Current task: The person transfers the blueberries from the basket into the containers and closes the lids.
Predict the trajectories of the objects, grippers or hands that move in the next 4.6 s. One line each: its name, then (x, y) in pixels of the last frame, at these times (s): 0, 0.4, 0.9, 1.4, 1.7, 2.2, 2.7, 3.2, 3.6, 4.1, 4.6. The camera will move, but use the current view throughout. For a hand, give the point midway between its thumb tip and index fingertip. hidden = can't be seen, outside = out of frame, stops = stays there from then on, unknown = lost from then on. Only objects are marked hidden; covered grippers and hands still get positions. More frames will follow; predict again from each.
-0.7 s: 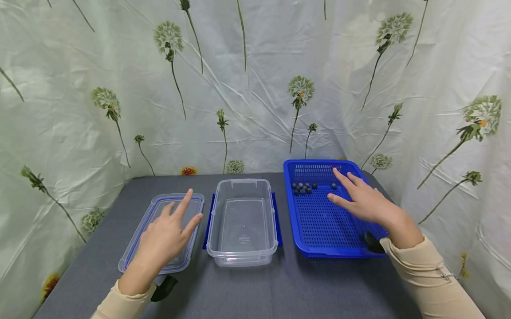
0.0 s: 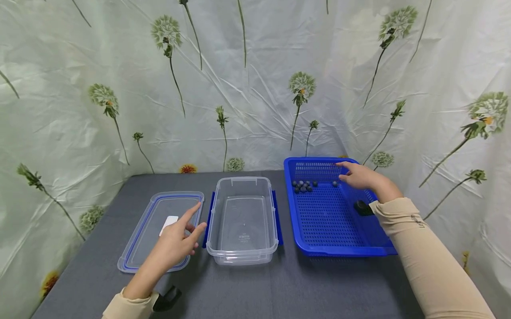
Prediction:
blueberry: (335, 184) (335, 184) hidden hidden hidden hidden hidden hidden (331, 185) (330, 180) (323, 172)
left hand: (200, 216) (205, 221) (209, 225) stops
right hand: (336, 171) (336, 176) (331, 184) (332, 185) (332, 185) (331, 184) (334, 186) (333, 189) (330, 185) (330, 180) (322, 172)

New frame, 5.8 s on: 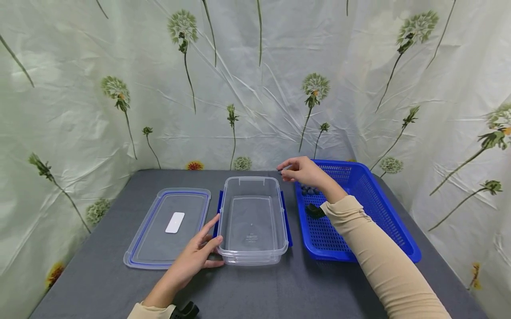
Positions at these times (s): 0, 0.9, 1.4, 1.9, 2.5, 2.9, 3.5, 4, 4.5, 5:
blueberry: (280, 172) (247, 188) (241, 196) (237, 199) stops
right hand: (277, 172) (243, 189) (238, 198) (234, 199) (235, 196) (242, 190) (252, 179) (264, 172) (283, 168) (298, 168)

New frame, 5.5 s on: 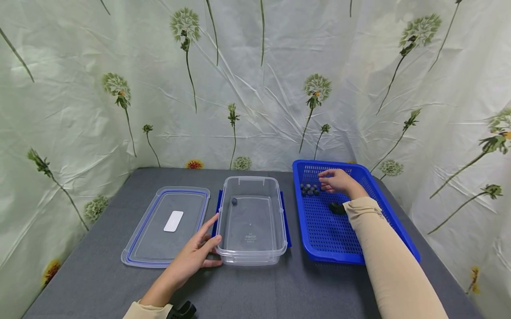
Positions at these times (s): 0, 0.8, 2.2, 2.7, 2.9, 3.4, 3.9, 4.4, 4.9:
blueberry: (322, 188) (322, 188) (322, 188) (321, 186) (320, 183) (318, 180) (314, 174) (300, 170) (284, 172)
right hand: (319, 178) (321, 188) (321, 188) (321, 186) (320, 184) (317, 179) (312, 174) (299, 170) (281, 172)

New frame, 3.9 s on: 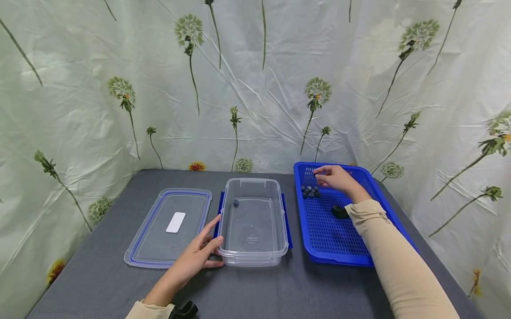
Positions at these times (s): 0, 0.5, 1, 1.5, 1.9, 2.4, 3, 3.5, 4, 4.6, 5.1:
blueberry: (315, 175) (301, 172) (285, 174) (267, 179) (254, 184) (245, 191) (240, 196) stops
right hand: (313, 175) (300, 172) (283, 174) (264, 179) (251, 185) (243, 192) (238, 198) (237, 198) (242, 191) (249, 184) (261, 178)

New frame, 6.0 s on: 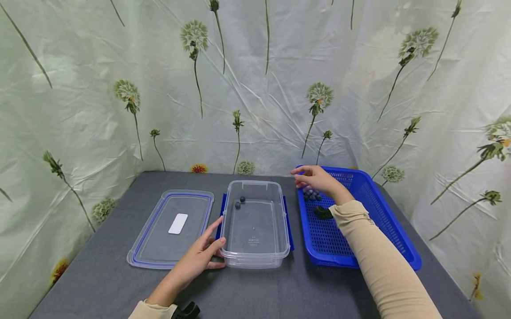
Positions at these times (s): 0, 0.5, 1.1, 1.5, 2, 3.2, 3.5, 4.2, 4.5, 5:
blueberry: (318, 198) (318, 198) (318, 198) (318, 198) (318, 197) (318, 196) (319, 196) (317, 195) (315, 191) (312, 186)
right hand: (292, 176) (305, 178) (318, 192) (319, 195) (318, 196) (318, 197) (318, 198) (317, 196) (315, 192) (310, 186)

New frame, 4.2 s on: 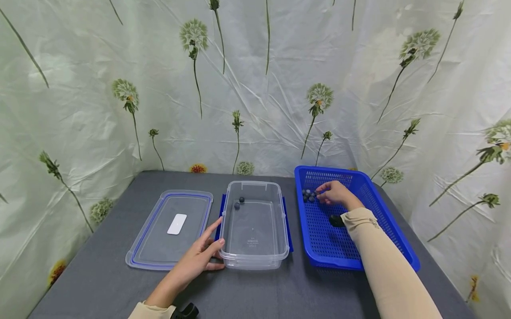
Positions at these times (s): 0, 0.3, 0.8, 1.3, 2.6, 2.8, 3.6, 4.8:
blueberry: (316, 196) (315, 192) (312, 187) (304, 181) (263, 187) (259, 190) (252, 201) (247, 201)
right hand: (317, 196) (314, 193) (309, 187) (301, 179) (261, 188) (256, 191) (249, 195) (261, 183)

